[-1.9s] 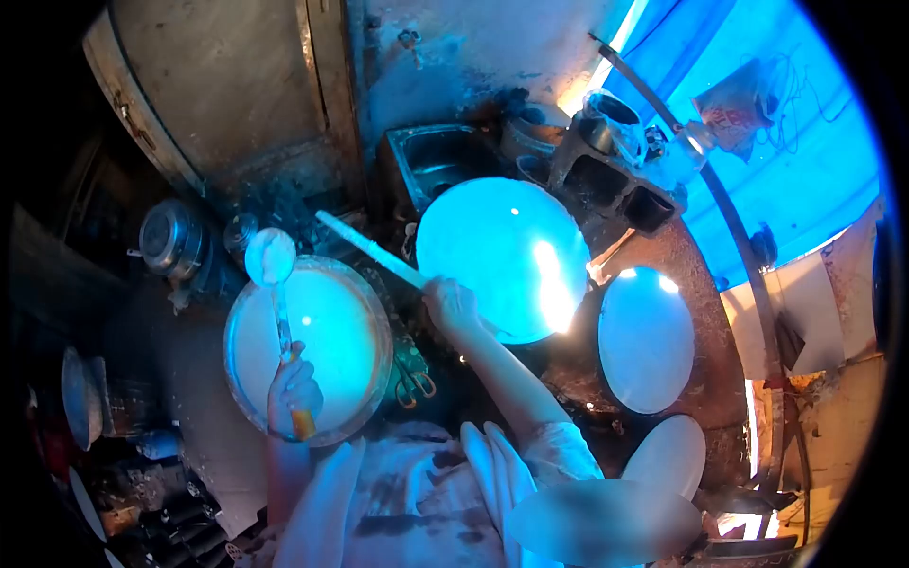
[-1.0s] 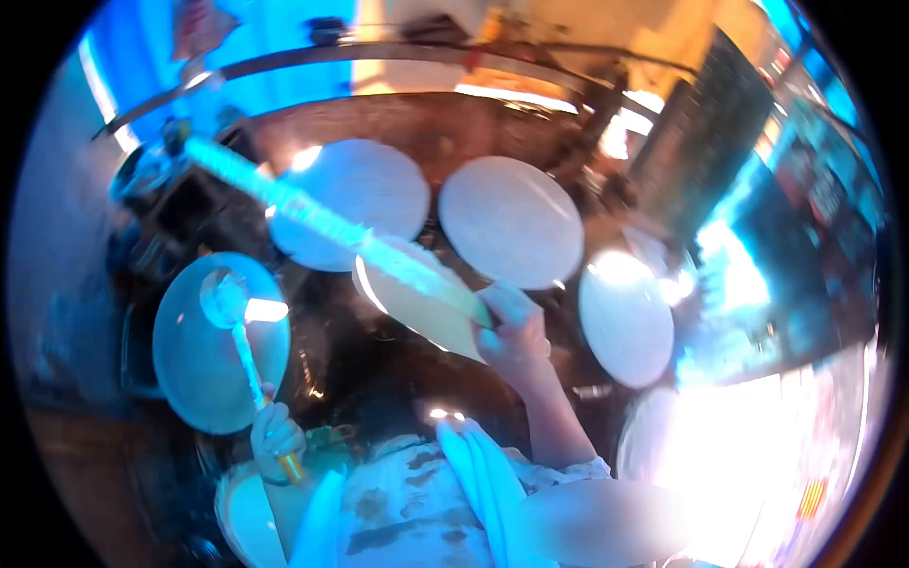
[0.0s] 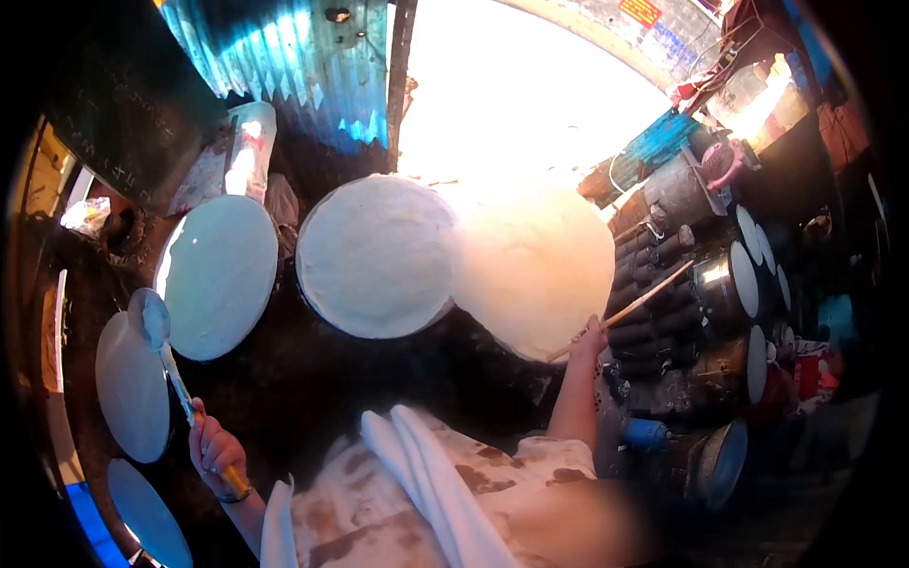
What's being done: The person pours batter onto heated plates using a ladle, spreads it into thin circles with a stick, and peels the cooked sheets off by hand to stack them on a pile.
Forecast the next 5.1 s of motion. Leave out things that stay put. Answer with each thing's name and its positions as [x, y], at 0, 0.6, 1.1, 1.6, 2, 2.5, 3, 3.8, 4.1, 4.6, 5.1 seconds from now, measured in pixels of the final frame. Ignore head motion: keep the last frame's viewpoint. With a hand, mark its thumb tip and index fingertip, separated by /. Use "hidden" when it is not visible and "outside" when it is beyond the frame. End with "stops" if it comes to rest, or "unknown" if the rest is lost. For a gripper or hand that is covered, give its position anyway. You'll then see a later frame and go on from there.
metal ladle with yellow handle: [178, 383] [202, 460] [316, 559] [327, 542] outside outside outside [194, 555] outside outside outside
long flat wooden spreading stick: [625, 310] [538, 257] [208, 427] [296, 508] outside outside [192, 551] [193, 531] [199, 545] [184, 518] [207, 558]
thin round cooked sheet: [534, 270] [493, 279] hidden hidden hidden hidden hidden hidden hidden hidden hidden
left hand: [189, 416]/[193, 396] [222, 459]/[218, 437] [306, 549]/[312, 549] [324, 531]/[323, 530] outside outside outside [208, 556]/[202, 556] outside outside outside
right hand: [593, 316]/[589, 321] [521, 265]/[513, 269] [240, 421]/[233, 416] [293, 495]/[291, 497] [276, 554]/[276, 560] outside [208, 528]/[197, 532] [194, 527]/[194, 524] [198, 538]/[198, 538] stops

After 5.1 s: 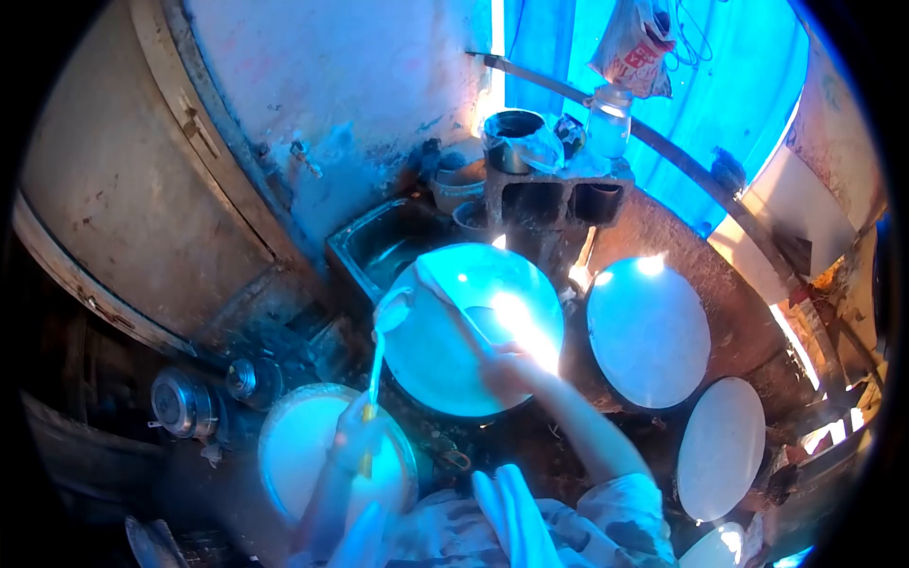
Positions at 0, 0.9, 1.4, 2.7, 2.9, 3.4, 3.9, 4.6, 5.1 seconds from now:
metal ladle with yellow handle: [376, 366] [287, 386] [303, 404] [346, 408] [343, 417] [294, 479] [301, 481] [330, 455] [342, 450]
long flat wooden spreading stick: [466, 324] [475, 322] [476, 364] [515, 382] [505, 317] [384, 393] [429, 426] [538, 384] [559, 317]
left hand: [378, 429]/[366, 396] [323, 454]/[315, 420] [345, 472]/[330, 428] [378, 471]/[367, 428] [365, 475]/[364, 433] [316, 519]/[313, 482] [319, 517]/[320, 485] [344, 495]/[350, 462] [354, 494]/[361, 459]
right hand: [508, 353]/[505, 347] [507, 343]/[501, 337] [541, 365]/[527, 364] [585, 367]/[573, 362] [541, 355]/[537, 355] [389, 434]/[388, 426] [435, 467]/[436, 459] [526, 433]/[524, 424] [559, 346]/[561, 349]

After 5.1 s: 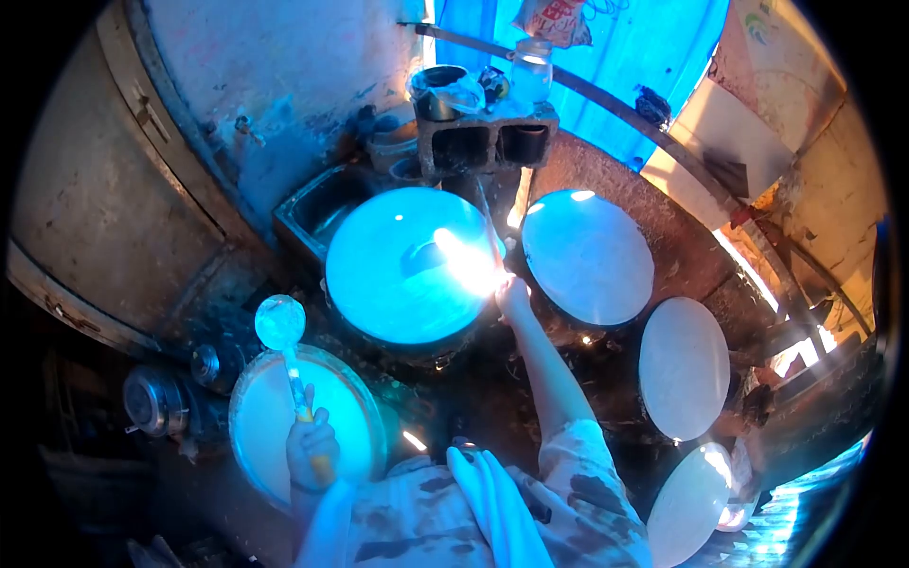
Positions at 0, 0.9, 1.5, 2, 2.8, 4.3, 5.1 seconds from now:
metal ladle with yellow handle: [294, 376] [314, 353] [405, 323] [345, 285] [307, 365] [675, 449] outside
long flat wooden spreading stick: [493, 241] [452, 315] [430, 328] [406, 224] [434, 333] outside outside
left hand: [310, 422]/[313, 385] [316, 408]/[329, 366] [438, 355]/[427, 346] [343, 298]/[351, 286] [305, 387]/[303, 406] [653, 455]/[667, 463] outside
right hand: [496, 268]/[498, 273] [461, 304]/[459, 296] [435, 365]/[430, 353] [436, 316]/[443, 289] [439, 394]/[439, 375] outside outside

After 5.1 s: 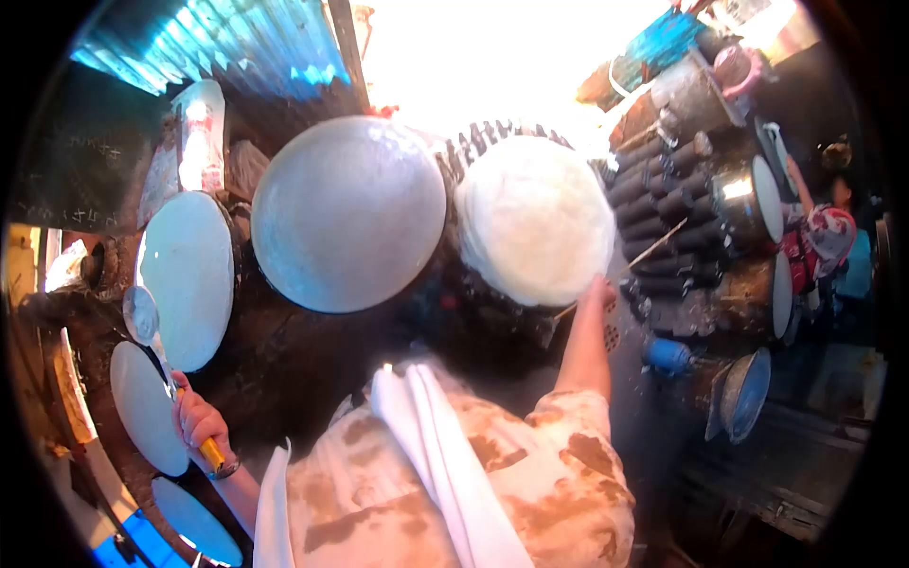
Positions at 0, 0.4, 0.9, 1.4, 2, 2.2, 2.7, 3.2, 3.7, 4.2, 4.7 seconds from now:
metal ladle with yellow handle: [166, 369] [183, 374] outside [440, 529] outside outside outside outside [191, 515] [252, 281] [371, 205]
long flat wooden spreading stick: [621, 267] [631, 238] [211, 362] [368, 539] [411, 566] outside outside outside [197, 429] [342, 246] [380, 283]
thin round cooked sheet: [535, 220] [542, 200] stops
left hand: [174, 382]/[173, 358] [185, 401]/[186, 375] outside/[315, 567] [435, 518]/[437, 517] outside outside outside outside [234, 537]/[224, 515] [266, 315]/[282, 298] [335, 231]/[352, 196]
right hand: [605, 250]/[605, 252] [618, 242]/[612, 243] [272, 399]/[261, 386] [373, 522]/[365, 523] [402, 552]/[404, 553] outside outside outside [263, 436]/[244, 432] [362, 329]/[368, 311] [364, 284]/[370, 277]

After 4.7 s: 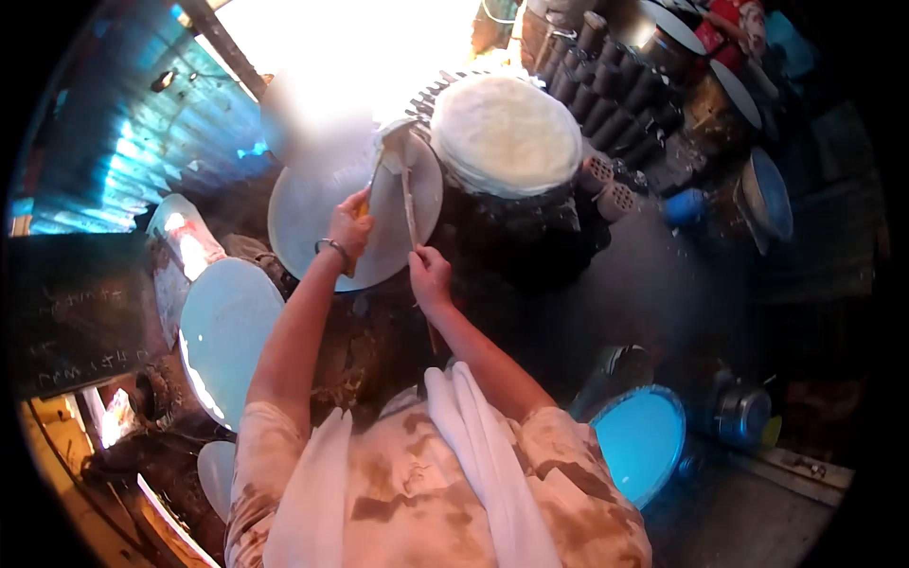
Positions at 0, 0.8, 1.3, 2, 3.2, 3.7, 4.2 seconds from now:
metal ladle with yellow handle: [374, 182] [280, 211] [271, 283] [213, 360] [209, 373] [208, 378] [221, 360]
long flat wooden spreading stick: [415, 241] [378, 226] [329, 220] [335, 197] [351, 221] [307, 173] [316, 225]
left hand: [356, 217]/[355, 186] [295, 238]/[283, 216] [307, 313]/[287, 298] [256, 403]/[243, 373] [264, 408]/[240, 372] [268, 405]/[237, 372] [288, 392]/[256, 360]
right hand: [402, 248]/[404, 244] [374, 236]/[379, 231] [343, 221]/[343, 222] [370, 199]/[370, 202] [398, 185]/[395, 188] [350, 169]/[352, 172] [364, 193]/[365, 196]

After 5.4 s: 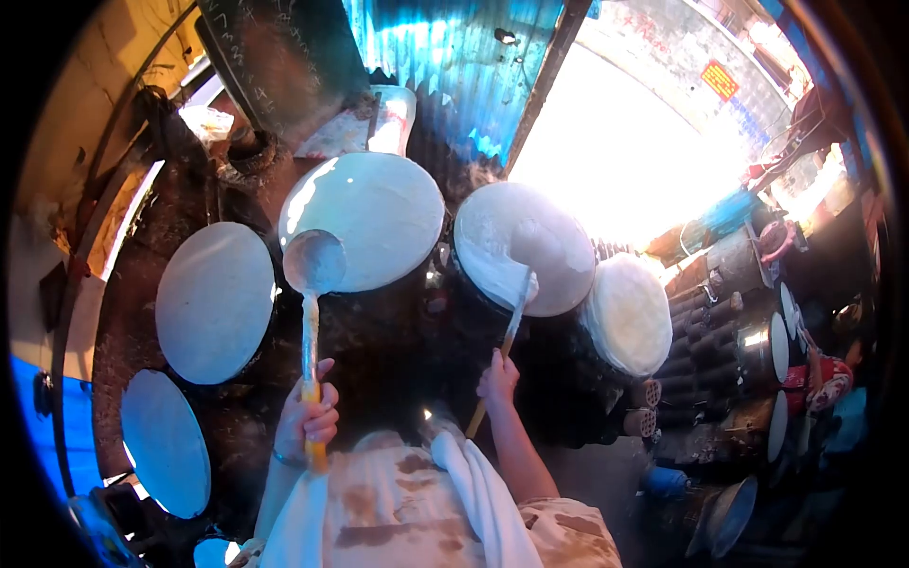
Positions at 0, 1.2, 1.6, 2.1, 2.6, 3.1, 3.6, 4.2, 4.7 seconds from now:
metal ladle with yellow handle: [311, 338] [401, 297] [410, 308] [433, 312] [428, 291] [507, 271] [505, 278] [516, 231] [433, 252]
long flat wooden spreading stick: [504, 348] [563, 329] [564, 322] [526, 299] [559, 280] [544, 305] [518, 288] [573, 257] [578, 267]
left hand: [323, 404]/[327, 359] [389, 357]/[404, 320] [405, 353]/[424, 326] [425, 355]/[441, 326] [419, 340]/[437, 309] [525, 294]/[512, 286] [517, 311]/[515, 303] [513, 246]/[534, 240] [414, 295]/[437, 282]
right hand: [499, 345]/[493, 356] [562, 359]/[562, 352] [546, 323]/[548, 321] [525, 295]/[524, 290] [561, 285]/[559, 280] [526, 344]/[524, 335] [520, 328]/[516, 316] [560, 306]/[562, 291] [584, 294]/[587, 285]

